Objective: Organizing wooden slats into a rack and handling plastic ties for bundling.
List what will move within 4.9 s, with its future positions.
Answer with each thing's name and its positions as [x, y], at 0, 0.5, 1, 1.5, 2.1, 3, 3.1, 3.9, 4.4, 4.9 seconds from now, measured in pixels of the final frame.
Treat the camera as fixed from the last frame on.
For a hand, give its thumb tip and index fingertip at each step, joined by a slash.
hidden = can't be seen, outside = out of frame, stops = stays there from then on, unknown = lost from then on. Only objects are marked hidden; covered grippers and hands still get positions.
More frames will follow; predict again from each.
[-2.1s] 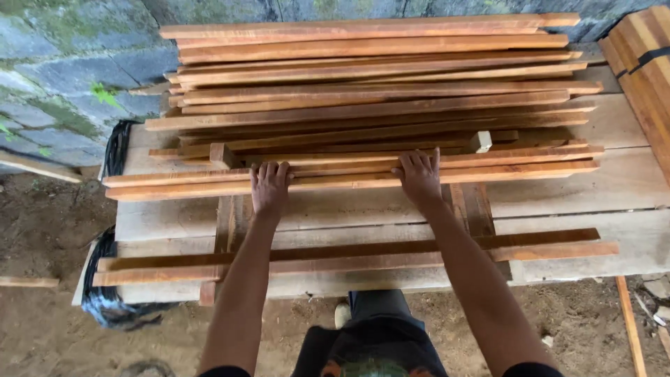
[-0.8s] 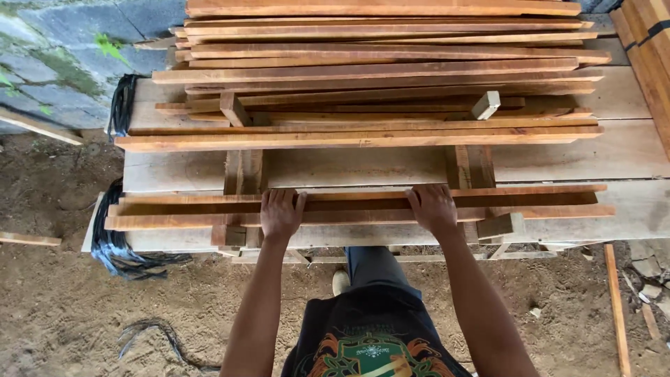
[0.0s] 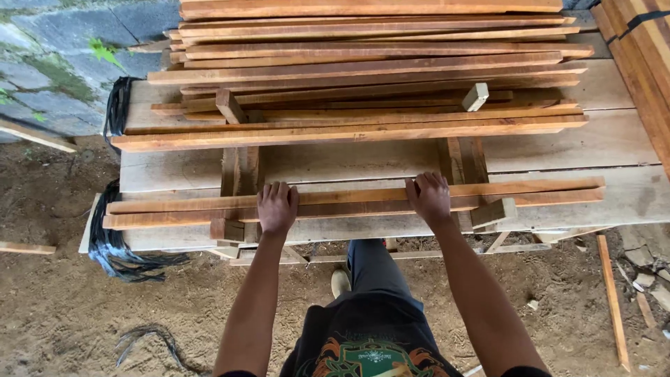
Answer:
orange wooden slat with ink mark: [354, 135] [354, 135] [354, 135] [353, 128] [343, 142] [353, 167] [351, 165] [351, 188] [346, 179] [353, 187]
left hand: [294, 188]/[287, 193] [336, 195]/[331, 193] [288, 182]/[283, 195] [288, 132]/[283, 120] [278, 145]/[276, 138] [293, 166]/[286, 165] [294, 166]/[290, 158] [342, 188]/[330, 176] [279, 187]/[268, 180] [280, 166]/[272, 166]
right hand: [408, 180]/[418, 188] [372, 189]/[381, 191] [412, 166]/[428, 180] [417, 130]/[417, 110] [412, 143]/[418, 129] [404, 163]/[415, 160] [404, 157]/[410, 152] [364, 188]/[375, 181] [423, 178]/[427, 170] [419, 143]/[422, 144]

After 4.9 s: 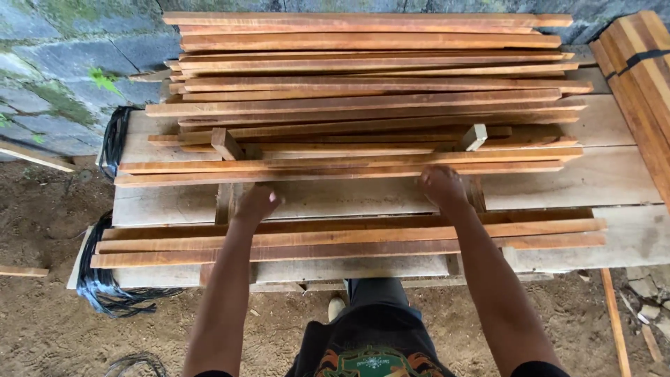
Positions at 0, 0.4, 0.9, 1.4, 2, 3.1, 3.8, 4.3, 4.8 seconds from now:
reddish-brown wooden slat: [343, 173] [354, 151] [359, 175] [359, 203] [362, 214] [360, 222] [353, 218] stops
dark-streaked wooden slat: hidden hidden hidden [352, 172] [352, 172] [352, 172] [349, 170] [349, 176] [350, 209]
left hand: [279, 200]/[272, 199] [282, 166]/[281, 151] [283, 188]/[278, 180] [292, 199]/[285, 202] [286, 206]/[280, 210] [274, 211]/[270, 217] [295, 186]/[291, 172] [293, 189]/[292, 175] [294, 188]/[287, 201]
right hand: [422, 179]/[425, 178] [404, 159]/[403, 139] [408, 181]/[413, 169] [406, 197]/[413, 193] [422, 198]/[427, 201] [431, 199]/[434, 204] [411, 181]/[417, 165] [411, 185]/[416, 165] [408, 189]/[413, 192]

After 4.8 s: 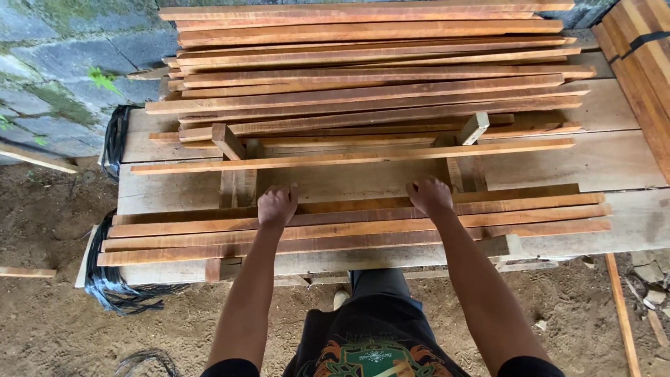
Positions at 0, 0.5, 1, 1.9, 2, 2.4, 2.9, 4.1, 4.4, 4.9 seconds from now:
light orange wooden slat: [354, 158] [354, 158] [354, 158] [350, 164] [350, 172] [349, 194] [355, 201] [357, 196] [354, 195] [356, 200]
left hand: [294, 186]/[288, 199] [343, 197]/[343, 191] [276, 193]/[269, 201] [297, 162]/[291, 171] [297, 170]/[290, 178] [295, 192]/[290, 197] [295, 203]/[291, 203] [277, 199]/[270, 199] [275, 198]/[271, 193] [314, 216]/[309, 197]
right hand: [409, 185]/[414, 188] [359, 198]/[362, 196] [420, 184]/[430, 190] [403, 160]/[412, 162] [404, 166]/[413, 170] [404, 188]/[412, 191] [416, 190]/[422, 190] [423, 192]/[433, 188] [424, 191]/[430, 183] [417, 192]/[419, 187]

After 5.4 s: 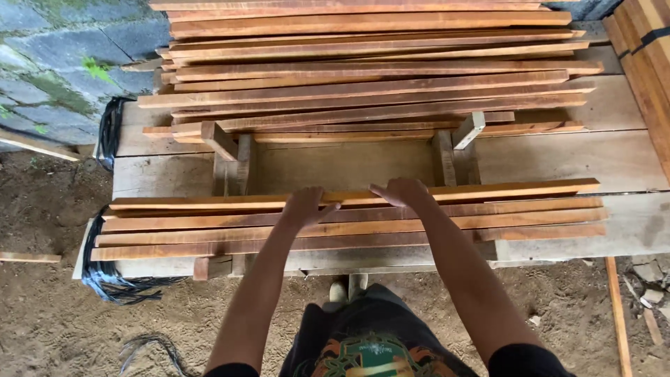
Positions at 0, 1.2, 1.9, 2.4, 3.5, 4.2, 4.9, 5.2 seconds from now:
orange wooden slat with ink mark: hidden hidden hidden hidden [355, 214] [353, 208] [347, 193] [345, 192]
reddish-brown wooden slat: [351, 216] [351, 216] [351, 216] [351, 216] [355, 208] [353, 201] hidden hidden
dark-streaked wooden slat: [354, 203] [343, 183] [334, 162] [334, 150] [342, 159] stops
left hand: [335, 208]/[320, 198] [317, 182]/[314, 178] [275, 174]/[277, 152] [275, 161]/[274, 131] [325, 215]/[301, 219] [319, 208]/[308, 196] [305, 194]/[301, 188] [279, 203]/[281, 197]
right hand: [367, 188]/[393, 200] [373, 183]/[377, 175] [396, 172]/[396, 150] [393, 157]/[400, 126] [380, 199]/[407, 216] [380, 212]/[384, 194] [375, 194]/[384, 182] [391, 190]/[394, 189]

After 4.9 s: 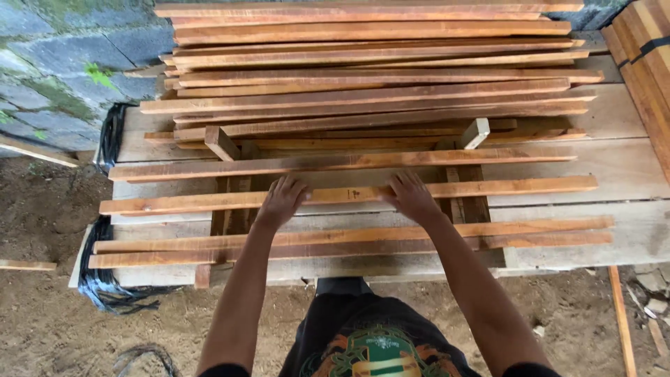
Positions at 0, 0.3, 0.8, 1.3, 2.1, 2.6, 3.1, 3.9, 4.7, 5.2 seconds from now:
orange wooden slat with ink mark: [351, 195] [349, 193] [351, 176] stops
golden-brown wooden slat: hidden hidden hidden hidden hidden hidden hidden [348, 217] [351, 203] [348, 201]
left hand: [309, 194]/[305, 188] [282, 203]/[284, 198] [286, 181]/[291, 174] [288, 183]/[287, 177] [320, 238]/[304, 239] [321, 243]/[302, 238] [319, 245]/[298, 237] [310, 221]/[299, 230] [296, 217]/[307, 198] [284, 208]/[290, 205]
right hand: [380, 196]/[389, 183] [395, 192]/[399, 191] [395, 174]/[398, 172] [393, 180]/[401, 172] [384, 220]/[400, 234] [379, 218]/[398, 239] [375, 220]/[391, 234] [372, 228]/[380, 210] [378, 203]/[381, 200] [402, 207]/[399, 195]

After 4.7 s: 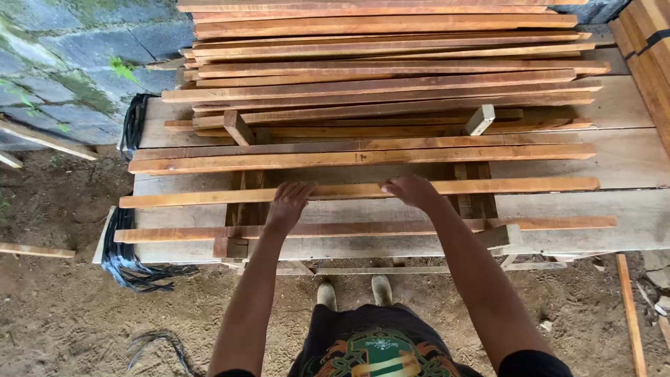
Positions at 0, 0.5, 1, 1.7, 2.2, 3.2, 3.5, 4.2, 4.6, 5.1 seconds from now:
golden-brown wooden slat: [359, 191] [357, 187] [356, 172] stops
pair of stacked wooden slats: [363, 228] [363, 228] [363, 228] [363, 228] [356, 226] [367, 206] [367, 202] [362, 178] stops
left hand: [306, 202]/[317, 183] [295, 192]/[301, 189] [293, 182]/[302, 175] [313, 194]/[308, 179] [314, 229]/[309, 219] [310, 215]/[318, 197] [309, 215]/[316, 194] [290, 186]/[300, 179] [294, 193]/[292, 166] [295, 192]/[295, 162]
right hand: [385, 189]/[388, 187] [408, 193]/[406, 180] [404, 173]/[406, 166] [396, 192]/[403, 178] [388, 212]/[409, 233] [391, 203]/[398, 203] [397, 213]/[410, 193] [421, 181]/[420, 176] [402, 187]/[420, 157] [409, 190]/[414, 156]

